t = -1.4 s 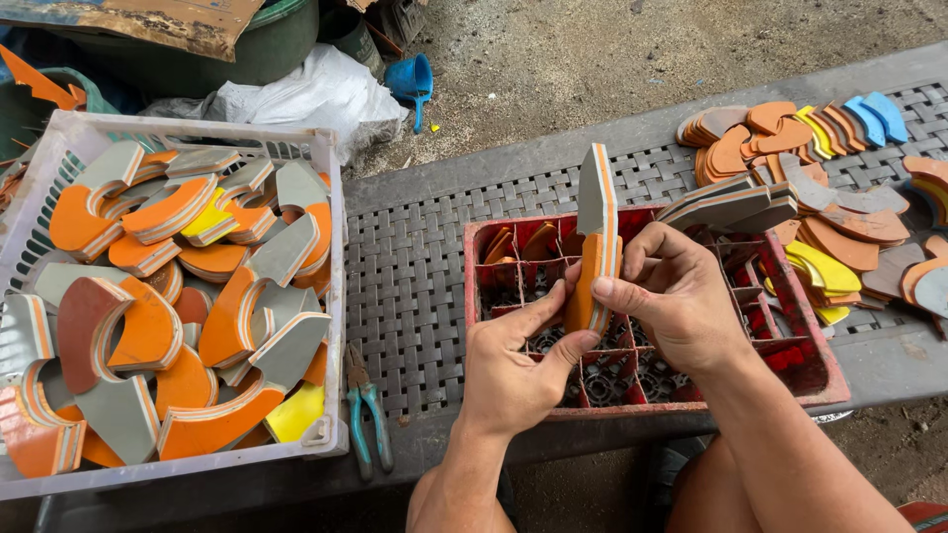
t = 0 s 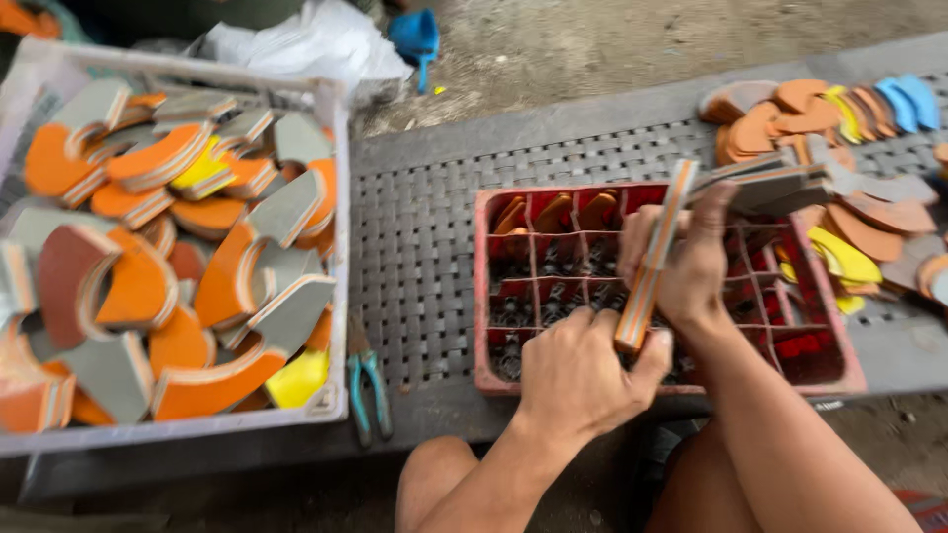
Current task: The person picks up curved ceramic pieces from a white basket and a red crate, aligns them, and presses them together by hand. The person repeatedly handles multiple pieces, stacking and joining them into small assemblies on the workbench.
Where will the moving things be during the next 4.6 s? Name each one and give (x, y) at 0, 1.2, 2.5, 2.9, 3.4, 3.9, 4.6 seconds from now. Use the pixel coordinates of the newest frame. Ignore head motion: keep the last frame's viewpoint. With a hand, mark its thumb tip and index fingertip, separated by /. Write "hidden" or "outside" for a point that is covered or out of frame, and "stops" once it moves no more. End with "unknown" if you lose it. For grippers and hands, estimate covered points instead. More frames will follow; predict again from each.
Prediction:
orange and grey layered curved assembly: (656, 255) (253, 177) (214, 215) stops
grey layered curved piece: (767, 184) (767, 184) (767, 194) (763, 240) (499, 215) (507, 224) (590, 276)
small orange curved piece: (598, 210) (598, 210) (598, 210) (598, 210) (598, 210) (583, 207) (679, 286)
left hand: (660, 342)/(617, 351) (253, 228)/(205, 165) (631, 350)/(622, 336) (641, 308)/(602, 241) (503, 240)/(492, 221) (518, 247)/(514, 234) (578, 290)/(602, 277)
right hand: (740, 200)/(649, 269) (632, 244)/(651, 267) (738, 205)/(779, 188) (737, 251)/(787, 242) (611, 203)/(604, 189) (601, 197)/(613, 191) (656, 276)/(677, 217)

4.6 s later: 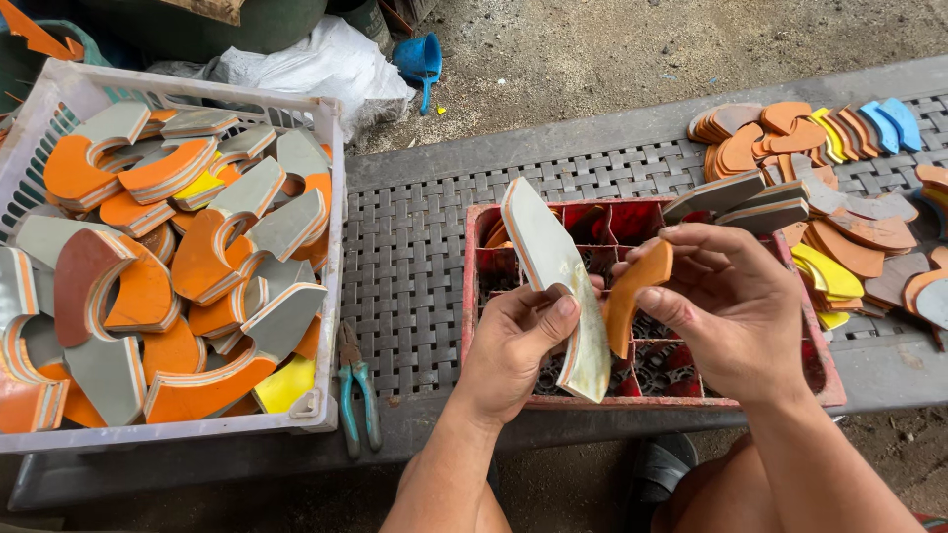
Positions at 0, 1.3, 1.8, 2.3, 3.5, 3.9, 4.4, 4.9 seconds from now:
grey layered curved piece: (560, 281) (585, 281) (586, 281) (588, 282) (630, 290) (614, 282) (607, 279) (600, 256)
small orange curved piece: (633, 289) (626, 321) (624, 322) (621, 322) hidden hidden hidden (652, 296)
left hand: (567, 303)/(592, 292) (589, 312)/(599, 293) (591, 312)/(600, 292) (590, 312)/(602, 291) (611, 345)/(609, 278) (606, 334)/(601, 278) (605, 328)/(596, 275) (588, 311)/(600, 301)
right hand: (643, 292)/(663, 235) (608, 322)/(605, 277) (610, 321)/(607, 276) (611, 318)/(605, 273) (622, 323)/(617, 273) (610, 315)/(607, 280) (605, 311)/(605, 278) (639, 272)/(624, 259)

